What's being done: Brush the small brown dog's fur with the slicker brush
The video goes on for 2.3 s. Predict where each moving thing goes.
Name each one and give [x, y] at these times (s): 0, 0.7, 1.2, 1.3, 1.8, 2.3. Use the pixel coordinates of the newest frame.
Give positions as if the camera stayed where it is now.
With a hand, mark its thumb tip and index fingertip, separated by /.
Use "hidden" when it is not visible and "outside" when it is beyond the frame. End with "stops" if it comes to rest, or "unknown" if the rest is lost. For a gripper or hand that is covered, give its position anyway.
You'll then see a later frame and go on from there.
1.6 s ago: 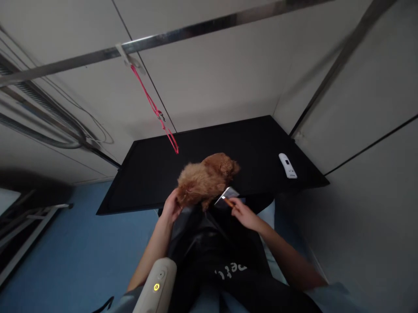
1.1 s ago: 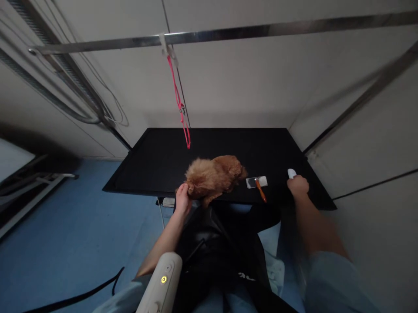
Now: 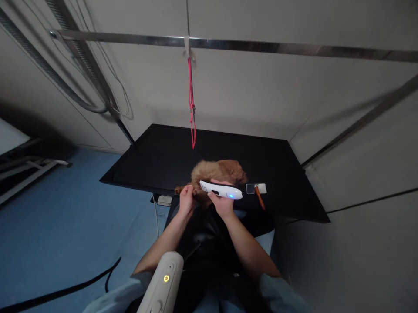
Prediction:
white electric pet clipper: [221, 190] [219, 192] [220, 188] [234, 189] [248, 194] [278, 187]
left hand: [194, 185]/[194, 188] [195, 188]/[196, 190] [195, 189]/[195, 192] [194, 188]/[194, 192] [198, 193]/[195, 187] [198, 194]/[195, 188]
right hand: [209, 191]/[217, 182] [207, 193]/[214, 185] [215, 190]/[220, 183] [235, 187]/[235, 183] [252, 187]/[244, 189] [269, 187]/[273, 185]

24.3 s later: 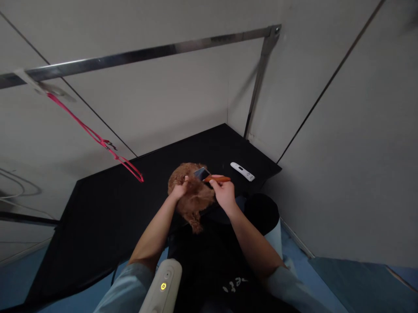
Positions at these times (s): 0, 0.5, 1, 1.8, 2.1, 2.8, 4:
slicker brush with orange handle: [209, 177] [208, 188] [211, 194] [212, 196] [221, 192] [236, 194] [232, 186]
left hand: [188, 175]/[190, 179] [193, 179]/[193, 178] [195, 186]/[195, 190] [197, 191]/[197, 192] [199, 190]/[198, 191] [203, 187]/[202, 190] unknown
right hand: [209, 180]/[208, 178] [210, 189]/[210, 188] [221, 188]/[220, 187] [221, 193]/[220, 192] [222, 193]/[222, 192] [232, 195]/[231, 195] [226, 190]/[226, 189]

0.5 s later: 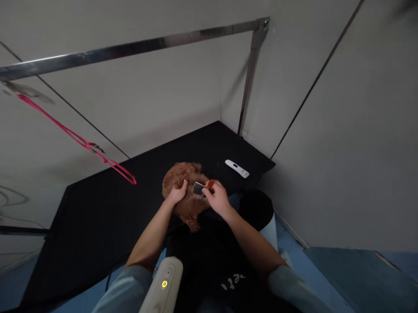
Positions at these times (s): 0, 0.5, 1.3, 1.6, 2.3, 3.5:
slicker brush with orange handle: [203, 188] [207, 194] [208, 196] [216, 191] [232, 193] [227, 185]
left hand: [189, 179]/[189, 179] [191, 187]/[191, 191] [193, 192]/[193, 192] [195, 190]/[194, 191] [199, 187]/[198, 190] unknown
right hand: [206, 189]/[206, 188] [216, 188]/[215, 187] [216, 192]/[216, 192] [218, 193]/[218, 192] [228, 194]/[227, 194] [221, 189]/[221, 188]

